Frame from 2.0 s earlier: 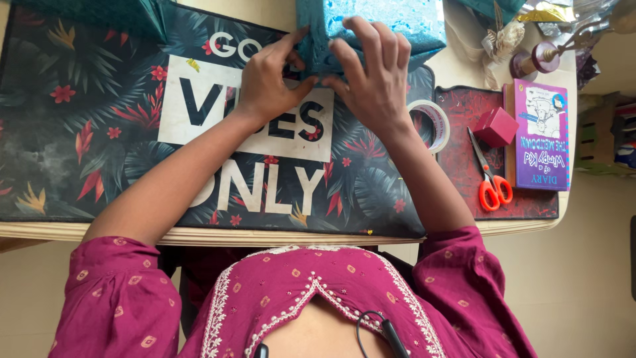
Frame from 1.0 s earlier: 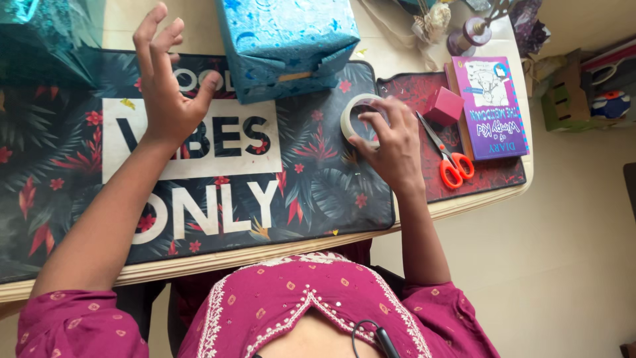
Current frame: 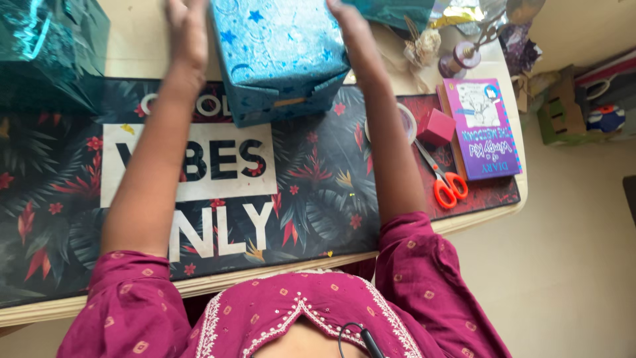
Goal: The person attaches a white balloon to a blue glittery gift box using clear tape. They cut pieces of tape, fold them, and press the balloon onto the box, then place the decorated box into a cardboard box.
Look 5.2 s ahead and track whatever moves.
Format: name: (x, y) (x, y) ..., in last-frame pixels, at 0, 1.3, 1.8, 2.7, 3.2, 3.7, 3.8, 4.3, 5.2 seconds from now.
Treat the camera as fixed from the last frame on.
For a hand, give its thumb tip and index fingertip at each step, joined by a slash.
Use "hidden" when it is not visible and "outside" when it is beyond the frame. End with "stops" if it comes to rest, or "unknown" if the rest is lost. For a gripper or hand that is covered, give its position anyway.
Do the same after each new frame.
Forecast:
blue glittery gift box: (281, 52) (328, 46) (351, 62) (341, 62) (344, 51) (344, 93) (343, 115) (306, 128) (288, 126)
left hand: outside (203, 55)/outside (319, 94)/(331, 13) (294, 103)/(301, 37) (303, 117)/(321, 42) (326, 189)/(337, 133) (325, 205)/(336, 170) (288, 255)/(316, 243) (253, 163)/(216, 102)
right hand: (337, 1)/outside (395, 89)/(385, 61) (457, 78)/(448, 30) (319, 111)/(366, 34) (323, 110)/(349, 72) (466, 144)/(482, 73) (449, 157)/(456, 87) (370, 228)/(395, 150) (347, 181)/(356, 112)

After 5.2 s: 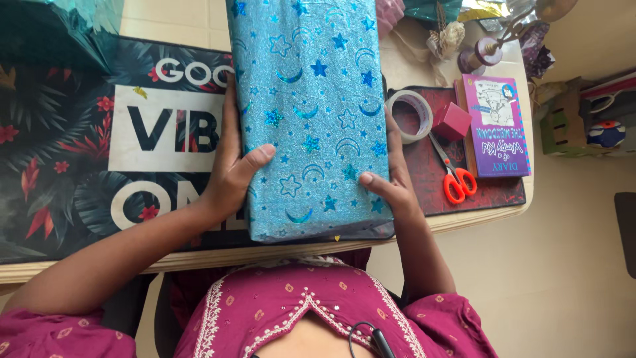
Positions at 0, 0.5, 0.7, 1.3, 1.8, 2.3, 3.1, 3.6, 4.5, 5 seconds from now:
blue glittery gift box: (310, 114) (305, 90) (313, 78) (321, 56) (329, 53) (350, 108) (294, 79) (271, 68) stops
white balloon: hidden hidden hidden outside outside outside (280, 90) (452, 123) (400, 73) (374, 39)
roll of clear tape: (408, 116) (408, 116) (408, 116) (408, 116) (408, 116) (408, 116) (408, 116) (416, 118) (429, 120) (417, 114)
left hand: (269, 150)/(233, 80) (253, 82)/(212, 4) unknown
right hand: (365, 179)/(380, 107) (358, 166)/(367, 103) (375, 153)/(355, 125) (373, 147)/(370, 112) (383, 153)/(358, 130) (363, 230)/(380, 153) (271, 130)/(286, 94) (421, 152)/(426, 143) (414, 142)/(425, 136) (411, 146)/(420, 137)

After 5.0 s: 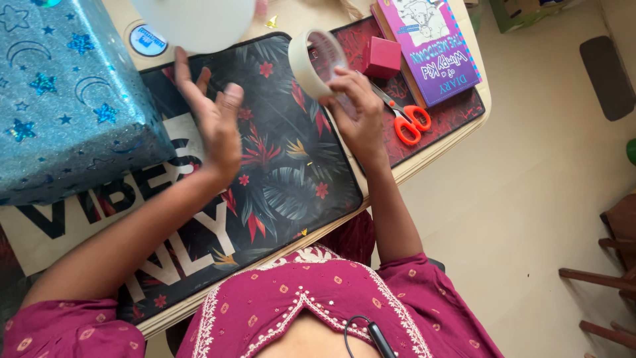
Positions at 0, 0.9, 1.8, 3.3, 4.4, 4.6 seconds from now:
white balloon: (194, 8) (274, 33) stops
roll of clear tape: (318, 64) (287, 144) (274, 163) (287, 170) (276, 165) (276, 163)
left hand: (225, 85)/(178, 55) (280, 135)/(298, 123) (264, 118)/(276, 122) (291, 161)/(292, 174) (234, 102)/(259, 148) (217, 97)/(260, 141)
right hand: (324, 101)/(329, 88) (318, 141)/(310, 143) (304, 157)/(279, 164) (319, 150)/(306, 165) (321, 169)/(293, 173) (321, 173)/(294, 180)

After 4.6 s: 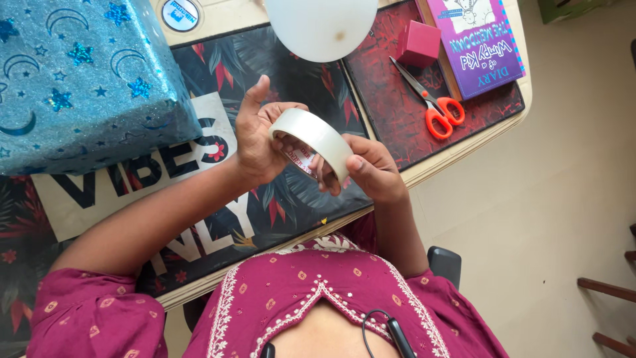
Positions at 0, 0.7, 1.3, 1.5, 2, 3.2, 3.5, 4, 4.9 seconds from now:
roll of clear tape: (311, 146) (314, 135) (316, 146) (318, 149) (320, 143) (321, 142) (319, 139) stops
left hand: (258, 75)/(295, 124) (284, 80)/(305, 107) (298, 89)/(303, 119) (297, 88)/(304, 117) (296, 97)/(303, 118) (302, 137)/(319, 143) (311, 136)/(318, 142) (311, 141)/(321, 141) (301, 141)/(318, 140)
right hand: (356, 160)/(325, 166) (354, 135)/(324, 135) (358, 141)/(316, 135) (363, 150)/(316, 138) (361, 133)/(333, 167) (368, 121)/(340, 146) (363, 118)/(342, 142) (372, 111)/(343, 139) (369, 113)/(340, 135)

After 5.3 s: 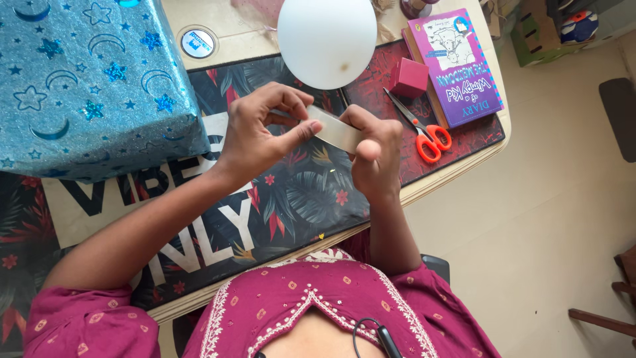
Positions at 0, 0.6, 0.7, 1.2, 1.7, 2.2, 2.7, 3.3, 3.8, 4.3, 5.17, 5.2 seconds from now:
roll of clear tape: (333, 130) (331, 130) (333, 127) (325, 127) (318, 140) (309, 154) (319, 143) (329, 145) (320, 148) (301, 157) (321, 150) (320, 149)
left hand: (316, 119)/(306, 109) (308, 116)/(305, 109) (310, 118)/(308, 108) (303, 115)/(298, 106) (293, 106)/(285, 103) (281, 87)/(278, 93) (309, 119)/(307, 106) (306, 162)/(336, 124) (316, 125)/(320, 110) (303, 116)/(308, 111) (326, 156)/(333, 124) (327, 156)/(333, 123)
right hand: (364, 148)/(343, 136) (335, 174)/(335, 135) (337, 178)/(336, 135) (323, 179)/(325, 134) (340, 183)/(320, 145) (343, 176)/(314, 163) (339, 166)/(318, 155) (360, 166)/(329, 152) (314, 160)/(315, 153) (304, 165)/(298, 164) (422, 141)/(433, 131) (421, 142)/(433, 134)

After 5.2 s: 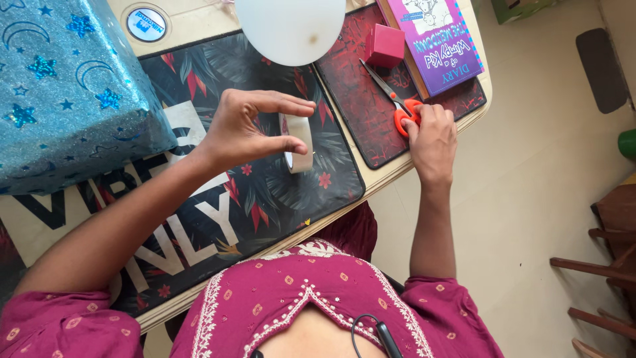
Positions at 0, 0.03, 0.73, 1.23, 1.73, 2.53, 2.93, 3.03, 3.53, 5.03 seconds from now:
roll of clear tape: (296, 141) (295, 140) (296, 151) (297, 157) (295, 158) (301, 143) (303, 149) (307, 138) (362, 107) (351, 111)
orange-handled scissors: (400, 106) (400, 106) (380, 134) (342, 131) (344, 133) (396, 103) (402, 106) stops
piece of clear tape: hidden hidden hidden hidden (300, 120) (306, 102) (306, 95) (304, 96) (306, 98) (320, 114)
left hand: (302, 147)/(306, 112) (303, 148)/(306, 111) (302, 152)/(311, 116) (304, 161)/(314, 122) (302, 162)/(318, 111) (304, 120)/(321, 104) (310, 118)/(317, 91) (304, 106)/(314, 91) (213, 61)/(305, 88) (320, 143)/(309, 115)
right hand: (404, 120)/(415, 109) (403, 121)/(416, 112) (395, 165)/(400, 137) (370, 147)/(370, 122) (374, 143)/(375, 124) (406, 120)/(420, 103) (302, 186)/(303, 164) (314, 176)/(316, 158) (317, 131)/(325, 104) (309, 121)/(359, 97)

